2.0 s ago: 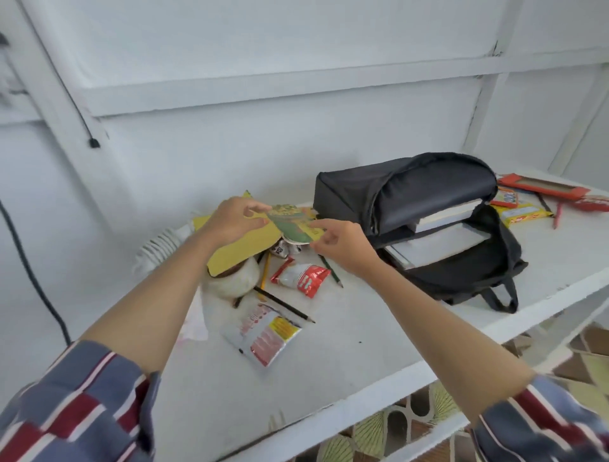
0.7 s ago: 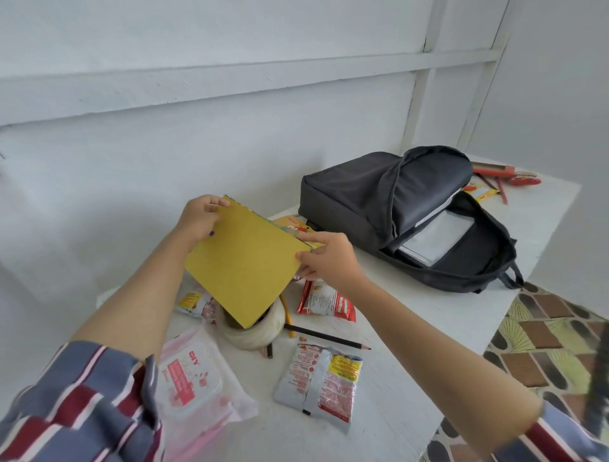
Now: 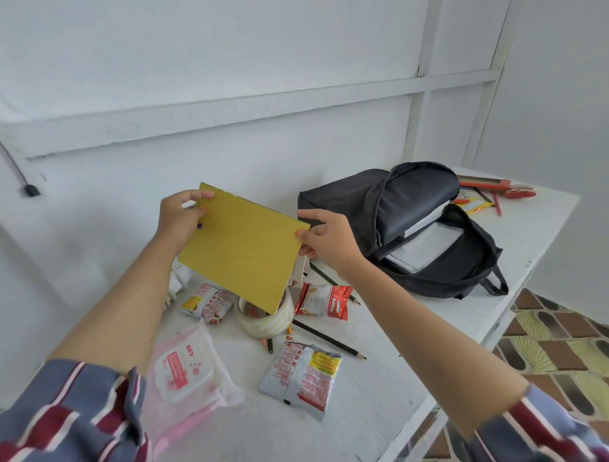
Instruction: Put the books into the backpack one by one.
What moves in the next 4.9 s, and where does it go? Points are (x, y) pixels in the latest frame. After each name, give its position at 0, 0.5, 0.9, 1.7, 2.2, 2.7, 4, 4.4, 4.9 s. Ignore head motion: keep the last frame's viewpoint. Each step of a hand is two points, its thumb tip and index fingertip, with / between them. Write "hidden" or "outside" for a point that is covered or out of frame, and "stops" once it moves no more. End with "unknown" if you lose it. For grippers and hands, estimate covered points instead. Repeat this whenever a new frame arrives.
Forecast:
yellow book: (244, 246) (271, 204) (391, 189) (475, 198) (472, 204) (505, 230) (435, 209) (444, 207) (429, 204)
black backpack: (404, 227) (404, 227) (404, 227) (404, 227) (404, 227) (404, 227) (410, 234) (414, 233) (417, 233)
left hand: (201, 208)/(211, 191) (216, 173)/(215, 162) (323, 164)/(334, 152) (420, 183)/(420, 167) (432, 199)/(439, 185) (421, 224)/(424, 218) (423, 196)/(412, 182) stops
right hand: (299, 231)/(299, 213) (346, 172)/(341, 168) (448, 166)/(447, 151) (509, 185)/(505, 177) (491, 197)/(480, 183) (518, 217)/(502, 203) (443, 204)/(443, 199) (450, 225)/(435, 210) (431, 217)/(417, 204)

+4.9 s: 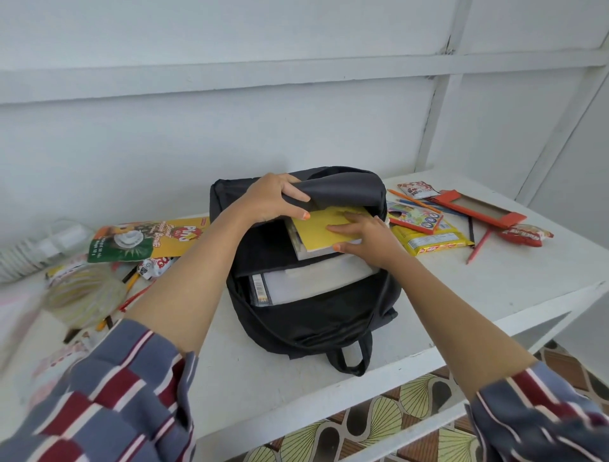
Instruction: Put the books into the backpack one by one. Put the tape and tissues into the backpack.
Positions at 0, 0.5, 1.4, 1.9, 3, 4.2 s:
clear tape roll: (86, 295) (86, 295) (86, 295) (86, 295) (83, 296) (277, 269)
black backpack: (304, 259) (304, 258) (306, 258) (309, 257) (289, 254) (289, 254)
left hand: (309, 215)/(311, 197) (309, 216)/(310, 199) (307, 218)/(309, 204) (293, 224)/(295, 208) (70, 320)/(71, 282) (258, 289)/(259, 242)
right hand: (333, 243)/(327, 223) (330, 237)/(326, 222) (329, 236)/(325, 222) (327, 241)/(325, 233) (89, 307)/(97, 263) (288, 290)/(292, 262)

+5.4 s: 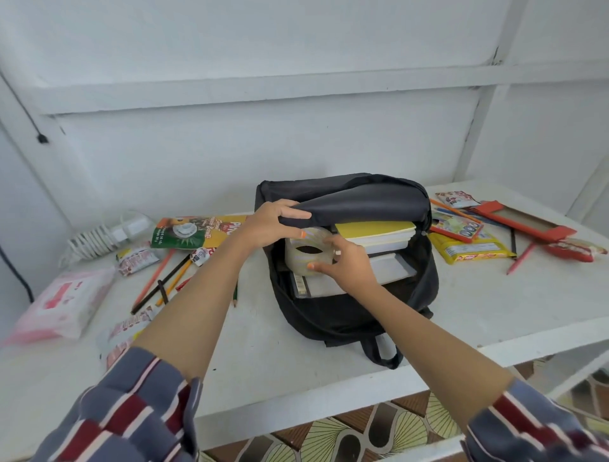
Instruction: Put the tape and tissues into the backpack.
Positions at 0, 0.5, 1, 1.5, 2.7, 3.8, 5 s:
pink tissue pack: (64, 304) (64, 304) (64, 304) (64, 304) (79, 297) (332, 281) (308, 270)
left hand: (303, 232)/(312, 212) (306, 228)/(312, 210) (298, 233)/(303, 221) (139, 277)/(135, 262) (36, 316)/(47, 286) (305, 292)/(312, 267) (300, 235)/(311, 216)
right hand: (307, 264)/(322, 241) (310, 274)/(310, 257) (298, 266)/(291, 253) (188, 276)/(192, 258) (68, 313)/(82, 286) (342, 288)/(330, 261) (314, 300)/(300, 265)

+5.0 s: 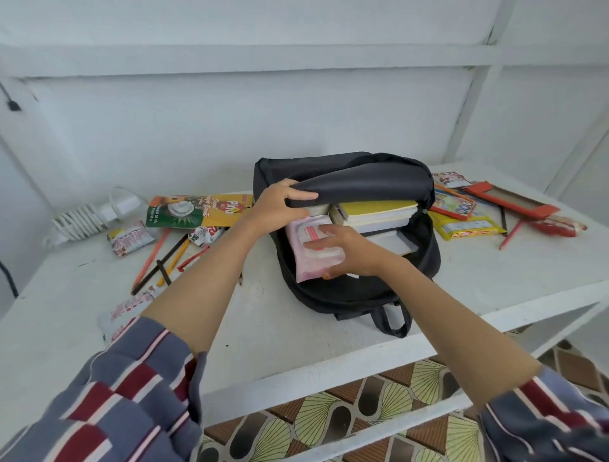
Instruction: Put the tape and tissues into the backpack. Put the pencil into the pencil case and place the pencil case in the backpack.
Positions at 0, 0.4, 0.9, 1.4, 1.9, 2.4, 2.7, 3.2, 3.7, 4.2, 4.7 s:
pink tissue pack: (313, 247) (308, 231) (308, 227) (300, 222) (298, 222) (319, 226) (326, 226) stops
black backpack: (347, 231) (349, 233) (350, 233) (349, 232) (348, 232) (344, 231) (334, 229) stops
colorful pencil box sleeve: (453, 204) (453, 204) (453, 204) (453, 204) (453, 204) (453, 204) (453, 204) (453, 204) (453, 204) (438, 203) (433, 198)
left hand: (307, 211)/(318, 192) (306, 212)/(318, 194) (305, 212)/(317, 194) (304, 211)/(316, 194) (304, 212)/(315, 199) (315, 187)/(300, 219) (367, 178)/(366, 187) (485, 202)/(494, 190) (463, 192)/(464, 179) (433, 190)/(428, 183) (429, 190)/(421, 184)
right hand: (321, 276)/(305, 242) (314, 244)/(303, 224) (318, 248)/(310, 240) (311, 243)/(302, 224) (310, 242)/(299, 220) (333, 245)/(326, 230) (368, 237)/(362, 225) (487, 229)/(480, 214) (498, 210)/(492, 194) (454, 196)/(442, 186) (455, 198)/(439, 186)

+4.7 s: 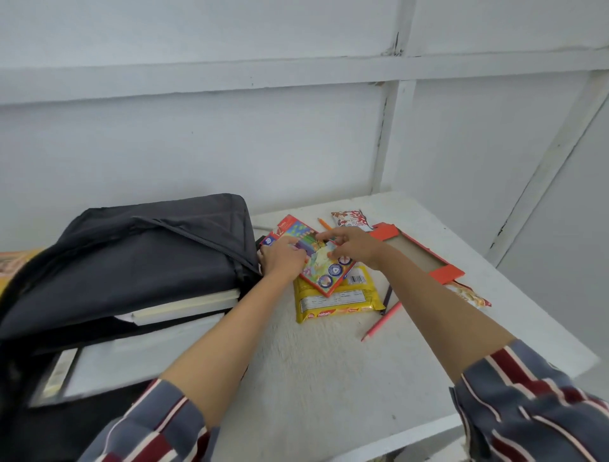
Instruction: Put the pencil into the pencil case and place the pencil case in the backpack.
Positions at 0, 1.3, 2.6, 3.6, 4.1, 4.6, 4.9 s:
colorful pencil box sleeve: (310, 254) (347, 292) (326, 321) (316, 324) (318, 319) stops
red cardboard pencil tray: (415, 253) (410, 255) (393, 231) (388, 235) (387, 236) (378, 240) (380, 237)
left hand: (298, 246)/(295, 236) (353, 271)/(361, 255) (330, 301)/(344, 289) (324, 302)/(338, 289) (327, 300)/(341, 284) (328, 298)/(340, 281) (331, 295)/(343, 279)
right hand: (329, 257)/(315, 239) (427, 249)/(415, 246) (396, 255)/(407, 237) (394, 259)/(404, 239) (386, 262)/(398, 243) (379, 267)/(405, 226) (382, 264)/(403, 226)

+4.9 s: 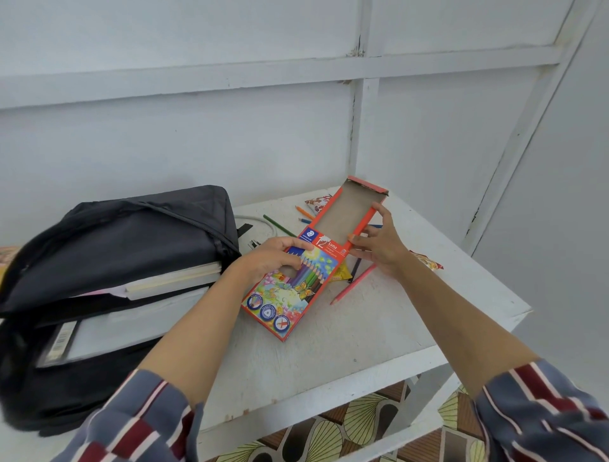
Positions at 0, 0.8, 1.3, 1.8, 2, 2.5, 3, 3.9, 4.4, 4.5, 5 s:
colorful pencil box sleeve: (293, 284) (297, 281) (304, 277) (296, 276) (293, 284) (290, 288) (299, 297) (305, 311) stops
red cardboard pencil tray: (345, 215) (349, 217) (352, 215) (340, 220) (335, 229) (323, 231) (308, 234) (298, 242) (292, 246) stops
left hand: (303, 266)/(313, 251) (313, 265)/(316, 252) (333, 279)/(318, 218) (324, 277)/(313, 222) (321, 282)/(311, 226) (319, 279)/(307, 223) (317, 260)/(292, 225) (323, 248)/(319, 241) (343, 260)/(348, 255) (345, 262)/(354, 258) (349, 273)/(364, 271)
right hand: (347, 237)/(366, 205) (360, 231)/(371, 209) (356, 230)/(371, 208) (358, 224)/(364, 207) (352, 235)/(357, 219) (331, 241)/(336, 226) (325, 246)/(325, 229) (359, 235)/(355, 221) (386, 235)/(385, 231) (379, 237)/(383, 238) (356, 245)/(371, 237)

